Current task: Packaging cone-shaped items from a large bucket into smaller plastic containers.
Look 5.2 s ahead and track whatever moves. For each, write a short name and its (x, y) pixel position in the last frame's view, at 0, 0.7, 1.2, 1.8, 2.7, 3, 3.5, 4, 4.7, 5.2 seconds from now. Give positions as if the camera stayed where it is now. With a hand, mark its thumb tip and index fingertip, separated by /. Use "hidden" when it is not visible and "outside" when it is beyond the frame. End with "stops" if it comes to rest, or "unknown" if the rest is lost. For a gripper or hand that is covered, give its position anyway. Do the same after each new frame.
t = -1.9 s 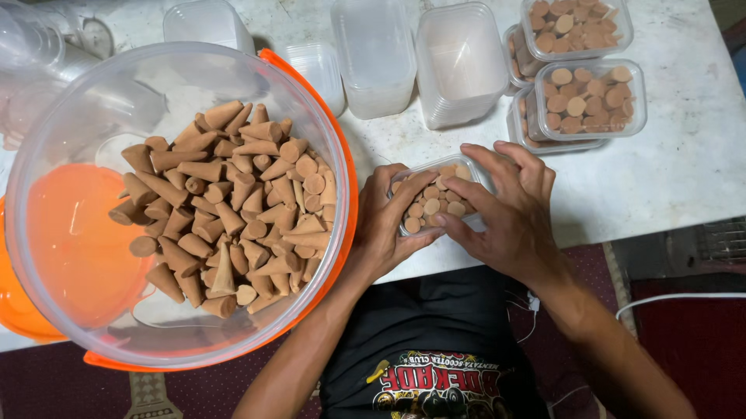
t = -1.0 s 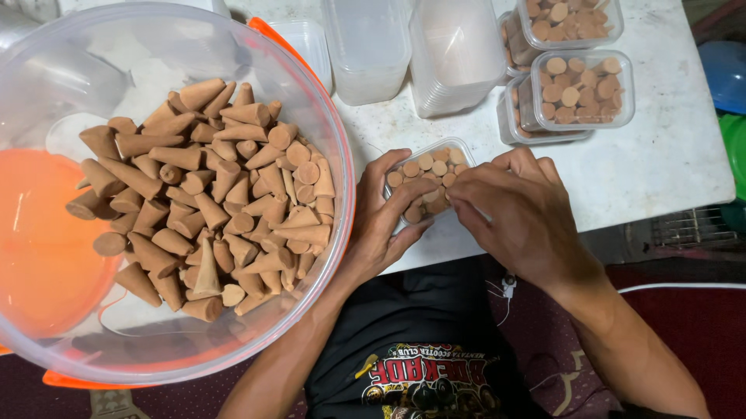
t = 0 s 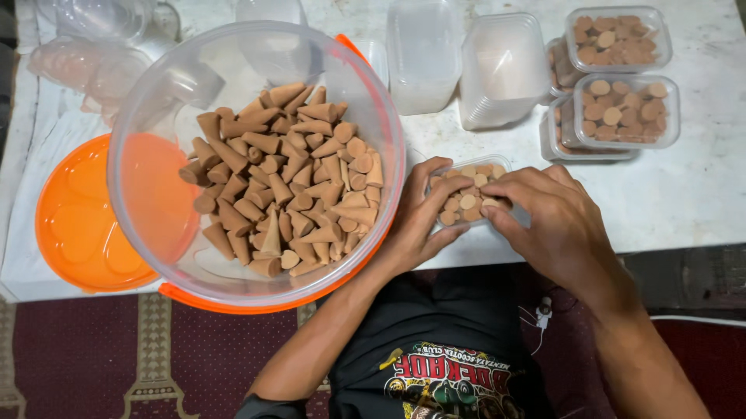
small clear plastic container of cones: (471, 193) (485, 192) (491, 200) (481, 198) (480, 202) (485, 201) (477, 198) (479, 197) (480, 199) (477, 194)
left hand: (468, 225)/(469, 182) (478, 222)/(483, 166) (474, 233)/(481, 173) (476, 234)/(477, 175) (491, 233)/(489, 172) (491, 239)/(491, 173) (486, 231)/(482, 208) (484, 233)/(481, 210) (485, 236)/(480, 170) (517, 276)/(526, 220)
right hand: (489, 209)/(485, 190) (517, 164)/(514, 163) (525, 182)/(519, 171) (502, 215)/(491, 213) (500, 195)/(489, 182) (521, 189)/(516, 184) (503, 214)/(503, 219) (497, 217)/(500, 221) (500, 218)/(498, 219) (535, 155)/(542, 135)

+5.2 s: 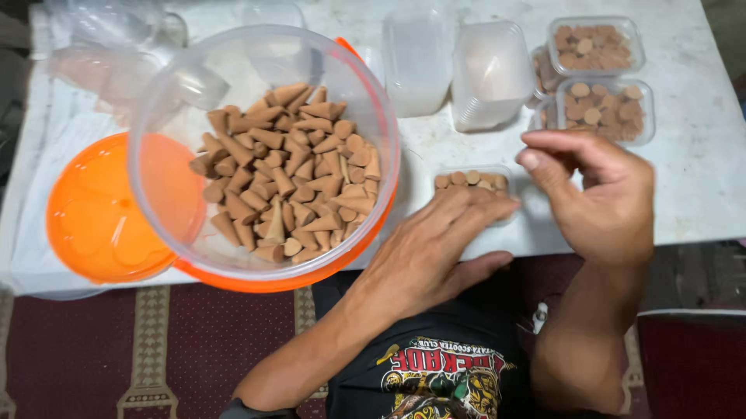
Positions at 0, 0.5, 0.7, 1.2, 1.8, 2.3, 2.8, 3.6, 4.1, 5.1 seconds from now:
small clear plastic container of cones: (472, 192) (472, 192) (472, 192) (472, 192) (472, 192) (478, 202) (477, 206) (481, 213) (478, 208) (474, 207)
brown incense cone: hidden hidden hidden (347, 144) (525, 200) (515, 197) (512, 196) (503, 200) (488, 224) (487, 220)
left hand: (507, 258)/(514, 206) (245, 158)/(246, 176) (224, 165)/(246, 160) (280, 152)/(288, 153) (501, 243)/(517, 213) (474, 237)/(465, 165) (472, 240)/(458, 172) (475, 244)/(470, 190) (477, 240)/(464, 181) (471, 254)/(452, 192)
right hand: (523, 153)/(528, 136) (319, 157)/(297, 162) (326, 147)/(331, 162) (369, 153)/(355, 132) (536, 207)/(529, 187) (521, 207)/(519, 189) (520, 206)/(520, 189) (504, 210)/(504, 197) (492, 237)/(493, 216) (488, 233)/(489, 211)

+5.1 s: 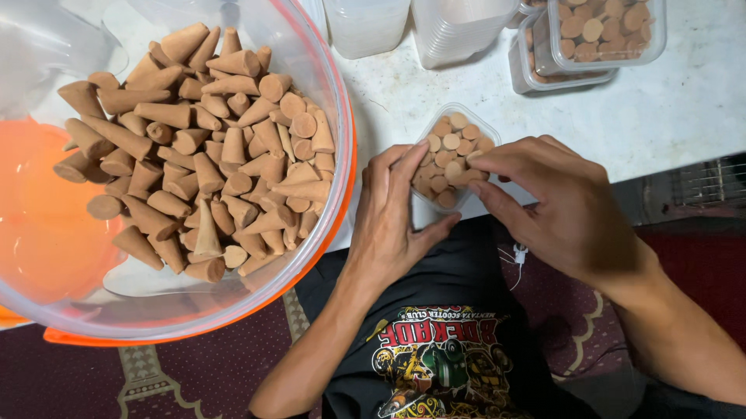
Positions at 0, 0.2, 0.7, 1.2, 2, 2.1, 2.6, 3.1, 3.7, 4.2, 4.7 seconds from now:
small clear plastic container of cones: (452, 157) (462, 177) (468, 177) (461, 157) (456, 156) (455, 156) (448, 158) (447, 150) (446, 147) (459, 155) (460, 155)
brown incense cone: (471, 176) (488, 162) (502, 158) (499, 150) (471, 150) (467, 152) (476, 147) (486, 140) (510, 161) (503, 143) (505, 136)
left hand: (454, 214)/(424, 144) (461, 238)/(435, 171) (445, 155)/(421, 122) (423, 156)/(423, 121) (445, 168)/(426, 127) (445, 169)/(426, 129) (422, 165)/(418, 131) (417, 159)/(410, 128) (455, 154)/(428, 103) (462, 157)/(425, 111) (466, 153)/(455, 136)
right hand: (473, 192)/(473, 164) (498, 172)/(496, 148) (517, 157)/(517, 142) (511, 159)/(514, 135) (478, 158)/(484, 144) (472, 162)/(476, 146) (460, 156)/(451, 147) (500, 153)/(501, 134) (517, 155)/(515, 140) (500, 141)/(491, 129) (508, 138)/(502, 122)

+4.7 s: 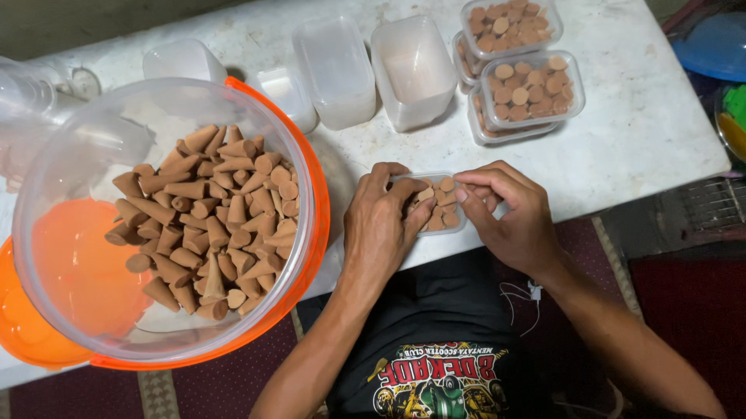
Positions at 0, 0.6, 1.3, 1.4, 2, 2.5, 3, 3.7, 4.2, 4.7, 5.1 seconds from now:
small clear plastic container of cones: (427, 204) (427, 207) (426, 215) (424, 216) (415, 212) (416, 208) (404, 209) (399, 207) stops
brown incense cone: (460, 186) (457, 185) (451, 193) (453, 194) (429, 210) (445, 210) (419, 223) (449, 207) (434, 208) (397, 225) hidden
left hand: (431, 202)/(422, 188) (430, 205)/(422, 191) (427, 204)/(420, 179) (420, 198)/(414, 174) (393, 202)/(394, 175) (395, 220)/(401, 181) (378, 218)/(380, 176) (375, 224)/(373, 189) (374, 225)/(373, 191) (369, 224)/(370, 190) (365, 221)/(363, 186)
right hand: (462, 187)/(456, 174) (463, 190)/(462, 172) (461, 198)/(460, 184) (462, 198)/(460, 184) (441, 214)/(434, 203) (458, 213)/(454, 201) (430, 224)/(424, 213) (459, 211)/(462, 199) (443, 213)/(439, 206) (404, 227)/(399, 220) (394, 233)/(385, 233)

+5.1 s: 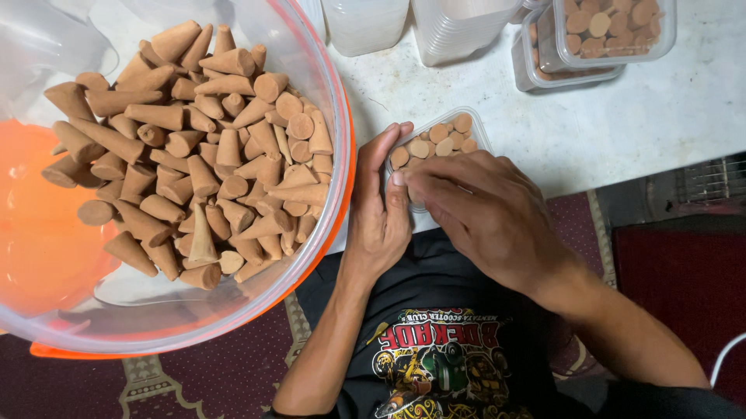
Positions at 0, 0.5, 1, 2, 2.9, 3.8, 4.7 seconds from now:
small clear plastic container of cones: (437, 157) (434, 157) (441, 159) (457, 144) (472, 143) (467, 149) (472, 149)
left hand: (395, 175)/(394, 129) (394, 169)/(401, 128) (416, 181)/(422, 135) (468, 202)/(430, 128) (472, 196)/(453, 151) (481, 203)/(453, 170) (494, 224)/(460, 145)
right hand: (428, 192)/(417, 190) (425, 179)/(418, 167) (433, 168)/(437, 155) (462, 185)/(443, 171) (497, 179)/(471, 166) (505, 181)/(487, 175) (497, 183)/(483, 162)

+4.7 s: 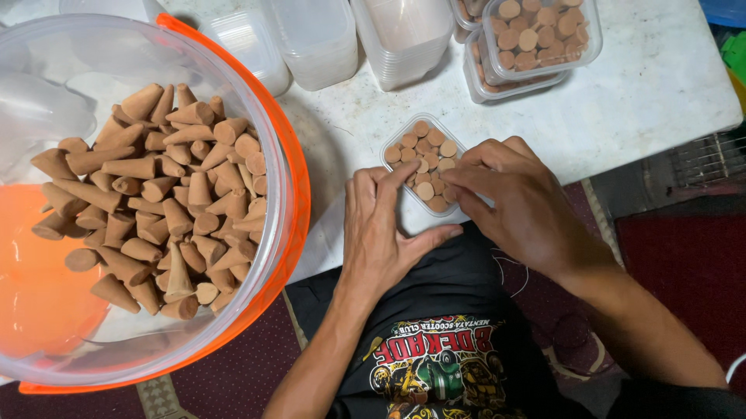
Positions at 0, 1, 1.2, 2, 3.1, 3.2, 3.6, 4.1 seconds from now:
small clear plastic container of cones: (427, 164) (430, 166) (430, 167) (439, 167) (431, 165) (433, 164) (442, 158) (408, 162)
left hand: (457, 231)/(415, 162) (441, 196)/(405, 111) (450, 190)/(402, 114) (457, 189)/(423, 122) (447, 187)/(408, 114) (435, 174)/(412, 118) (448, 167)/(414, 110) (512, 106)/(481, 51)
right hand: (455, 192)/(439, 174) (453, 181)/(452, 166) (455, 181)/(448, 167) (460, 166)/(442, 153) (446, 165)/(442, 145) (445, 163)/(441, 145) (473, 147)/(472, 121) (606, 44)/(604, 11)

